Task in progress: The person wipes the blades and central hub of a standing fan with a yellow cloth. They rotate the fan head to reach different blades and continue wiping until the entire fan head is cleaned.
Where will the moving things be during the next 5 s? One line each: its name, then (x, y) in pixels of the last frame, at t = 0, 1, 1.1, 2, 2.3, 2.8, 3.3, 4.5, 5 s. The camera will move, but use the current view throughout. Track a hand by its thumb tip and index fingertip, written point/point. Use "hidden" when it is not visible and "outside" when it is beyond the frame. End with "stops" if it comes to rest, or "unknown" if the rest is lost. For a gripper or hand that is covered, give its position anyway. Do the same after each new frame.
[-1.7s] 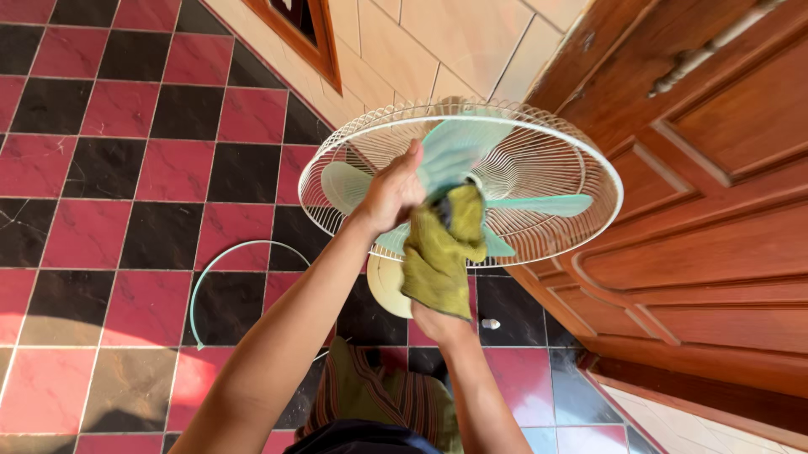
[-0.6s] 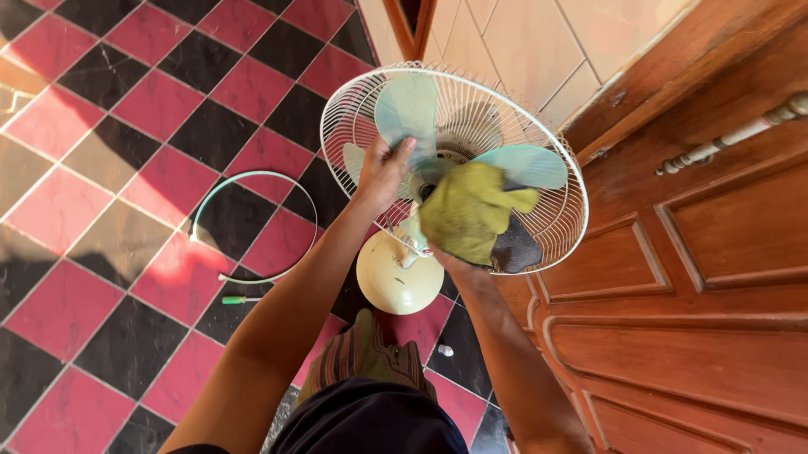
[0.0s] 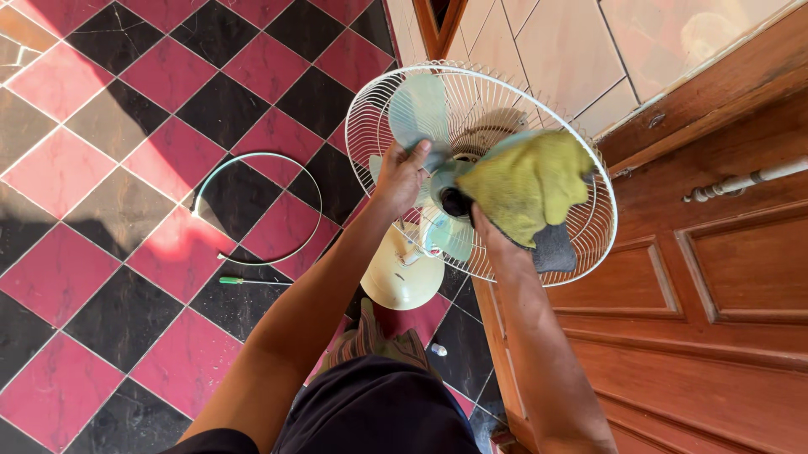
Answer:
yellow cleaning cloth: (528, 187) (493, 195) (485, 207) (495, 188) (495, 185) (486, 194) (557, 222) (577, 144) (597, 176)
standing fan with light blue blades: (461, 187) (461, 182) (462, 181) (472, 180) (476, 174) (473, 171) (478, 183) (458, 166) (479, 187)
left hand: (426, 142)/(428, 137) (423, 144)/(429, 142) (422, 144)/(428, 141) (494, 125)/(497, 127) (489, 121)/(492, 126) (487, 122)/(497, 129) (410, 95)/(399, 77) (342, 128)/(352, 87) (366, 149)/(380, 113)
right hand: (485, 203)/(484, 180) (458, 202)/(464, 174) (448, 206)/(456, 178) (459, 193)/(469, 167) (459, 193)/(471, 168) (452, 198)/(458, 180) (560, 215)/(554, 202) (617, 136)/(607, 117) (641, 166)/(631, 149)

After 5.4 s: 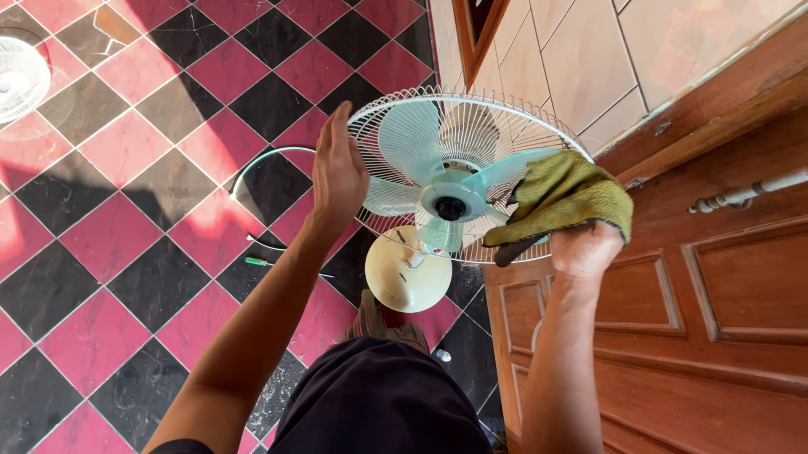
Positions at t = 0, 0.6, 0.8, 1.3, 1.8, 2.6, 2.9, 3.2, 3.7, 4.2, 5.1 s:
yellow cleaning cloth: (564, 199) (503, 235) (509, 205) (466, 197) (488, 167) (469, 173) (467, 175) (497, 163) (482, 165) (451, 199) hidden
standing fan with light blue blades: (454, 192) (455, 189) (456, 187) (455, 176) (451, 170) stops
left hand: (350, 136)/(346, 101) (508, 162)/(512, 131) (505, 167)/(513, 155) (460, 132)/(473, 115) (452, 133)/(462, 116) (447, 121)/(462, 117) (447, 120)/(458, 124) (454, 125)/(461, 126) (455, 125)/(465, 114) (455, 121)/(466, 104) (458, 118)/(468, 105)
right hand: (601, 195)/(593, 177) (501, 228)/(505, 209) (480, 215)/(484, 198) (435, 195)/(450, 166) (446, 170)/(460, 146) (429, 168)/(446, 145) (436, 167)/(447, 144) (459, 182)/(456, 158) (439, 158)/(462, 133) (418, 193)/(437, 165) unknown

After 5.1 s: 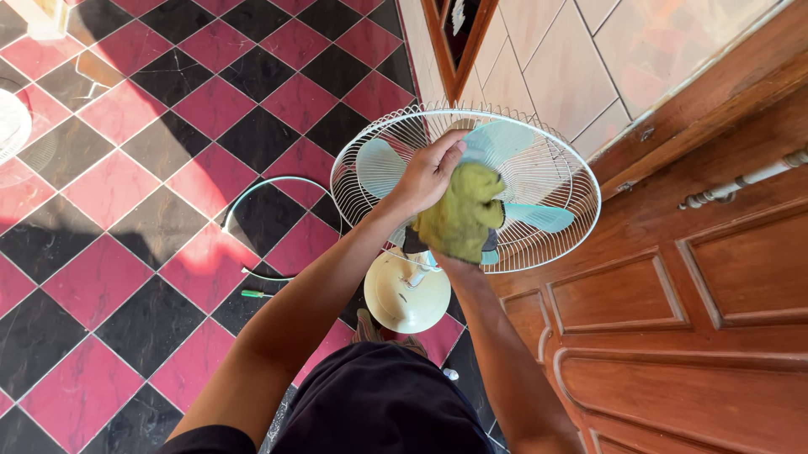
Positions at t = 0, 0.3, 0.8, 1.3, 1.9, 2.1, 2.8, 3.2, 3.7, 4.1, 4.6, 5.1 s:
standing fan with light blue blades: (458, 195) (458, 196) (454, 204) (462, 202) (459, 196) (464, 201) (462, 203) (462, 201) (469, 206) (473, 215) stops
left hand: (461, 147)/(468, 135) (453, 151)/(464, 136) (408, 157)/(413, 139) (481, 183)/(484, 166) (498, 155)/(505, 151) (486, 152)/(486, 154) (469, 144)/(475, 139) (466, 147)/(472, 144) (447, 152)/(450, 147) (444, 171)/(454, 169) (457, 182)/(464, 177) (455, 186)/(467, 179)

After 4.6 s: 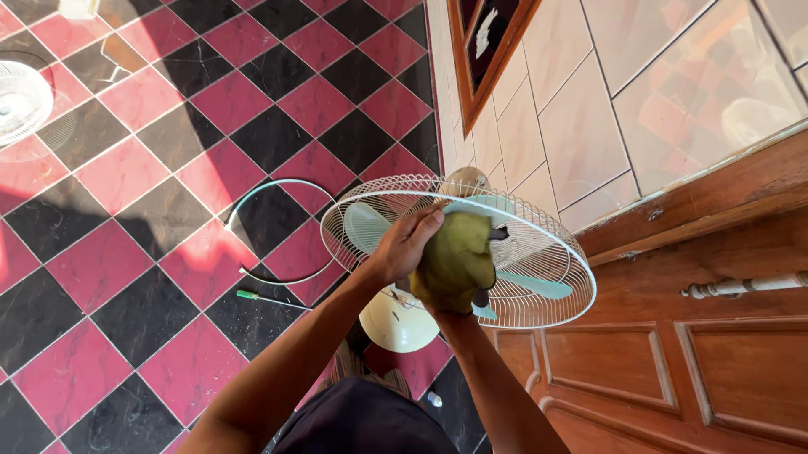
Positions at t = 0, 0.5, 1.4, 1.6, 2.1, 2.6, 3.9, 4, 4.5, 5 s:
yellow cleaning cloth: (453, 259) (468, 250) (457, 248) (448, 260) (458, 240) (439, 284) (457, 246) (449, 249) (468, 250) (431, 282)
left hand: (439, 214)/(450, 208) (438, 218)/(453, 211) (433, 210)/(443, 201) (428, 208)/(439, 197) (430, 210)/(443, 206) (433, 208)/(445, 204) (429, 212)/(451, 208) (423, 207)/(448, 207) (433, 214)/(445, 203) (428, 211)/(432, 197)
right hand: (411, 258)/(427, 227) (420, 248)/(438, 219) (406, 246)/(430, 212) (407, 247)/(432, 216) (403, 234)/(420, 212) (413, 262)/(422, 252) (397, 242)/(427, 206) (395, 245)/(422, 208) (417, 257)/(435, 220) (385, 283)/(395, 257)

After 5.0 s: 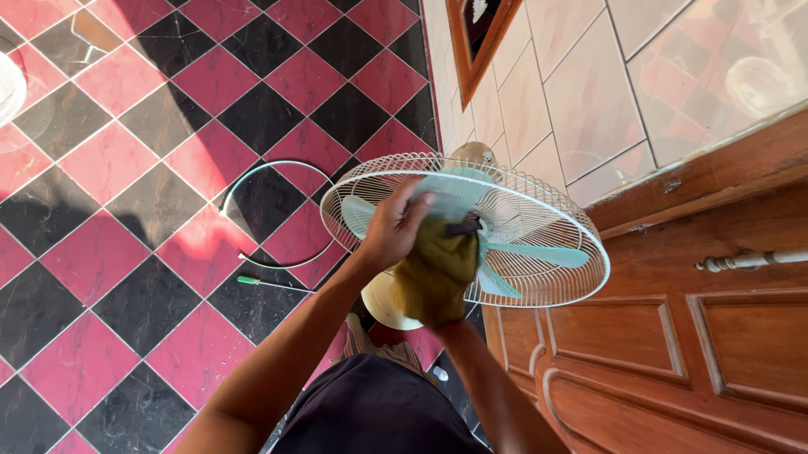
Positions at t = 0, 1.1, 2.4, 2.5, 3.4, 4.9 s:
yellow cleaning cloth: (437, 269) (486, 284) (480, 244) (464, 249) (460, 253) (447, 253)
left hand: (430, 198)/(433, 182) (436, 230)/(437, 197) (483, 194)/(501, 196) (475, 192)/(495, 190) (469, 191)/(478, 188) (458, 173)/(456, 200)
right hand: (390, 273)/(398, 246) (445, 268)/(499, 230) (430, 226)/(458, 198) (428, 233)/(451, 205) (420, 241)/(434, 216) (409, 250)/(427, 230)

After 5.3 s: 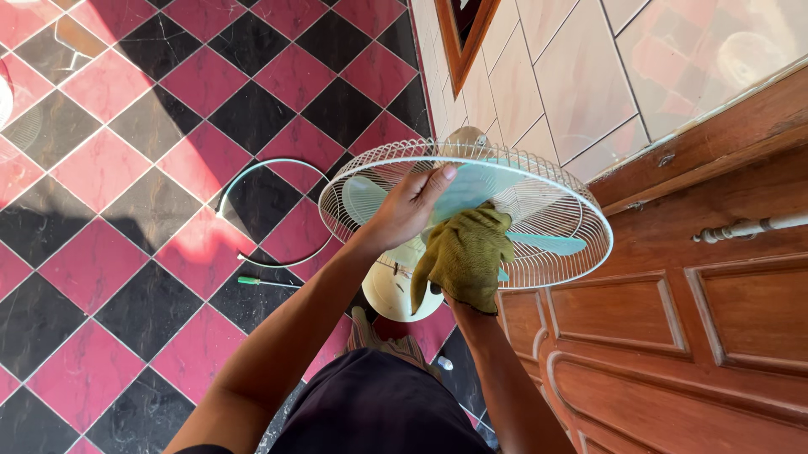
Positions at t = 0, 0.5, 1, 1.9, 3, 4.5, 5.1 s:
yellow cleaning cloth: (465, 256) (448, 255) (478, 266) (465, 258) (542, 304) (474, 242) (481, 234)
standing fan with light blue blades: (460, 221) (456, 221) (456, 219) (458, 223) (470, 259) (473, 232) (485, 236)
left hand: (451, 170)/(455, 189) (454, 170)/(452, 195) (458, 167)/(462, 180) (447, 176)/(456, 182) (497, 254)/(495, 229) (427, 190)/(434, 177) (437, 191)/(452, 194)
right hand: (425, 247)/(445, 230) (400, 258)/(419, 240) (464, 248)/(473, 235) (442, 244)/(454, 221) (507, 284)/(531, 253) (450, 255)/(442, 225) (455, 248)/(446, 216)

